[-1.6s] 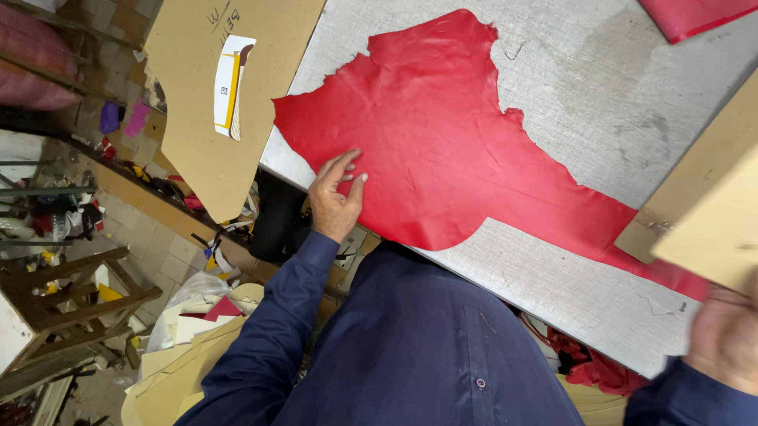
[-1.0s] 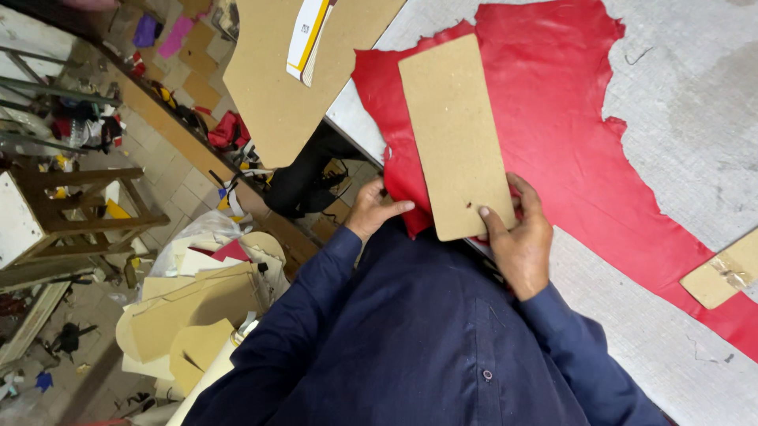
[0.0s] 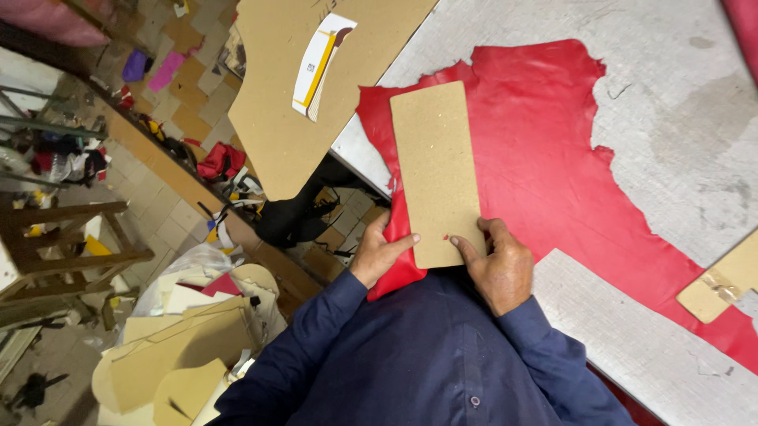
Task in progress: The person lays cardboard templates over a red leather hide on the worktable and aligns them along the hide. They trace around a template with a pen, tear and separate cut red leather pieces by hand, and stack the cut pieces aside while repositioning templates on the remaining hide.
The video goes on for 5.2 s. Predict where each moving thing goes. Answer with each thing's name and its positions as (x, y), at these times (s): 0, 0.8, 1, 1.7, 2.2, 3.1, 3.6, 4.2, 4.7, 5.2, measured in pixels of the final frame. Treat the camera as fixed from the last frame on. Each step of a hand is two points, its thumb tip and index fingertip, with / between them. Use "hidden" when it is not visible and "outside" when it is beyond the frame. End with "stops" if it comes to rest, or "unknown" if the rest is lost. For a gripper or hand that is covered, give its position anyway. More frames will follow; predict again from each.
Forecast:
red leather hide: (521, 166) (524, 168) (530, 161) (502, 166) (555, 171) (582, 278) (596, 227) (592, 221) (599, 205) (586, 241)
rounded rectangular cardboard template: (438, 175) (433, 174) (466, 182) (728, 126) (728, 126) (728, 126) (728, 126) (728, 126) (728, 126) (753, 57)
left hand: (415, 236)/(410, 211) (409, 235)/(410, 220) (393, 225)/(402, 213) (401, 177)/(385, 159) (469, 126)/(471, 86) (465, 193)/(458, 171) (585, 57)/(584, 32) (574, 37)/(567, 24) (587, 37)/(588, 20) (554, 226)/(572, 202)
right hand: (455, 238)/(483, 221) (476, 260)/(468, 230) (544, 252)/(538, 225) (752, 269)/outside (742, 283)/(741, 286) (637, 245)/(682, 237) (694, 268)/(716, 261) (750, 222)/(744, 240) (559, 222)/(657, 206) (663, 138)/outside

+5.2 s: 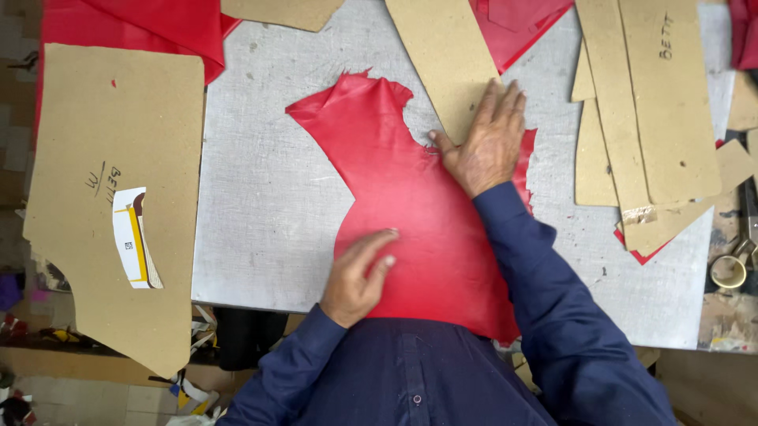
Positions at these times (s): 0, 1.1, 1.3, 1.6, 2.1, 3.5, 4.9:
rounded rectangular cardboard template: (444, 53) (446, 204) (448, 203) (437, 203) stops
left hand: (393, 257)/(394, 231) (372, 253)/(360, 216) (374, 242)/(366, 222) (360, 241)/(357, 224) (375, 235)/(371, 223) (444, 210)/(470, 198) (360, 236)/(360, 223)
right hand: (434, 134)/(500, 80) (494, 185)/(524, 163) (493, 228)/(525, 205) (497, 240)/(512, 215) (509, 235)/(539, 208) (529, 207)/(522, 186) (499, 239)/(516, 213)

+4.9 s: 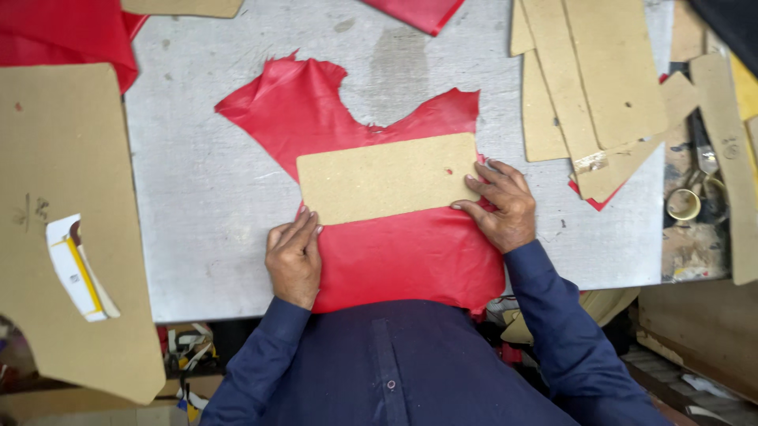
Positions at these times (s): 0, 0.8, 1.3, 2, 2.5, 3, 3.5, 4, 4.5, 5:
red leather hide: (391, 225) (391, 225) (391, 225) (391, 225) (391, 225) (386, 216) (383, 214) (374, 218) (391, 219) (391, 219)
rounded rectangular cardboard template: (388, 178) (390, 175) (390, 175) (390, 175) (396, 176) (404, 179) (395, 175) (391, 171) (392, 176) (391, 178)
blue pen-like cutting knife: hidden hidden (645, 144) (384, 150) (354, 168) (367, 170) (349, 167) (337, 175) (473, 194) (473, 201)
left hand: (316, 228)/(314, 214) (341, 220)/(344, 207) (341, 224)/(343, 199) (344, 224)/(343, 203) (303, 225)/(279, 199) (322, 201)/(307, 198) (303, 190)/(302, 188) (306, 202)/(299, 195) (329, 223)/(311, 196) (327, 226)/(309, 194)
right hand: (457, 207)/(470, 178) (636, 141)/(684, 117) (631, 155)/(669, 130) (384, 148)/(373, 137) (335, 184)/(348, 144) (339, 212)/(364, 149) (328, 204)/(344, 146) (326, 196)/(317, 158) (445, 200)/(461, 167) (461, 204)/(472, 178)

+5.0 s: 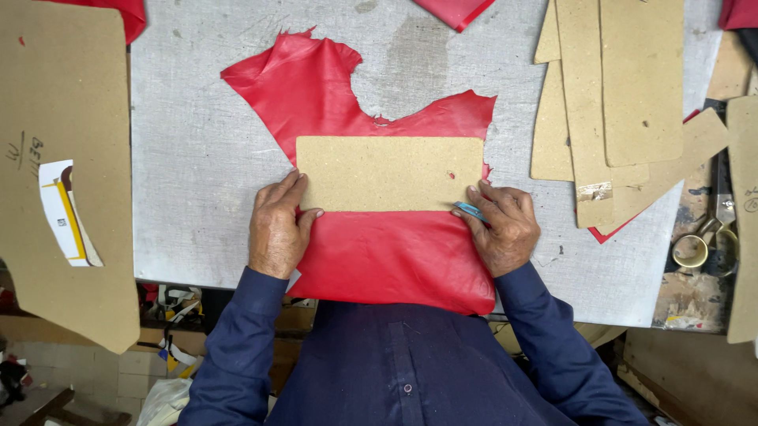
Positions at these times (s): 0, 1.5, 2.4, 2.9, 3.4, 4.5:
blue pen-like cutting knife: (470, 211) (296, 156) (290, 66) (330, 131) (434, 132) (484, 192)
left hand: (318, 213)/(303, 178) (387, 202)/(361, 174) (373, 201)/(361, 162) (383, 201)/(360, 168) (385, 204)/(355, 162) (441, 200)/(461, 150)
right hand: (457, 212)/(473, 187) (326, 191)/(303, 195) (322, 108)/(297, 110) (318, 134)/(310, 131) (413, 137)/(401, 134) (481, 174)/(483, 162)

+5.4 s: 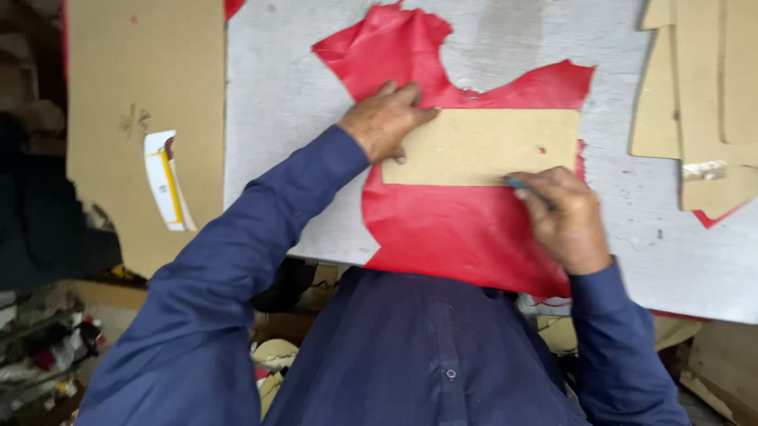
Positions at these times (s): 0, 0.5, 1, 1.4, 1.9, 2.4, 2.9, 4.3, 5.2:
rounded rectangular cardboard template: (480, 147) (480, 147) (480, 147) (501, 183) (470, 238) (447, 172) (262, 45) stops
blue pen-like cutting knife: (518, 183) (431, 191) (599, 198) (656, 173) (652, 146) (577, 258) (634, 147) stops
red leather rectangle: hidden hidden hidden (479, 140) (550, 140) (385, 163) (208, 69) (233, 86) (233, 86)
broad jagged red leather offcut: hidden hidden hidden hidden (387, 58) (387, 58) (387, 58) (475, 118) (454, 115)
left hand: (396, 161)/(436, 109) (398, 158)/(451, 107) (391, 163)/(448, 113) (402, 183)/(428, 167) (386, 235)/(420, 208) (350, 190)/(369, 169) (301, 116)/(277, 66) (436, 98)/(426, 100) (408, 91)/(401, 96)
right hand: (526, 195)/(520, 179) (395, 191)/(384, 183) (567, 210)/(550, 188) (630, 181)/(636, 166) (619, 147)/(640, 157) (516, 249)/(525, 227) (533, 123)/(559, 82) (473, 183)/(503, 117) (445, 176)/(454, 85)

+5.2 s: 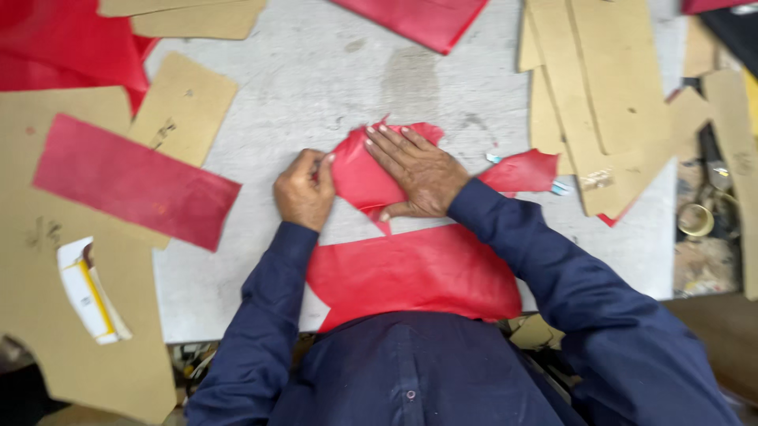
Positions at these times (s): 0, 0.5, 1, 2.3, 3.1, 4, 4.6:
red leather hide: (409, 254) (406, 258) (429, 244) (416, 262) (398, 269) (422, 273) (422, 273)
blue pen-like cutting knife: (529, 174) (529, 174) (529, 174) (543, 174) (428, 134) (536, 138) (516, 192)
broad jagged red leather offcut: (377, 169) (382, 164) (390, 164) (345, 145) (347, 144) hidden hidden
narrow red leather scrap: (521, 173) (521, 173) (521, 173) (521, 173) (521, 173) (498, 134) hidden
left hand: (328, 155)/(323, 161) (345, 172)/(339, 164) (383, 234)/(381, 211) (297, 158)/(288, 155) (323, 148)/(296, 149) unknown
right hand: (380, 228)/(369, 144) (418, 238)/(424, 187) (625, 154)/(697, 141) (542, 181)/(548, 159) (426, 144)/(425, 122) (510, 159)/(522, 145) (510, 197)/(514, 189)

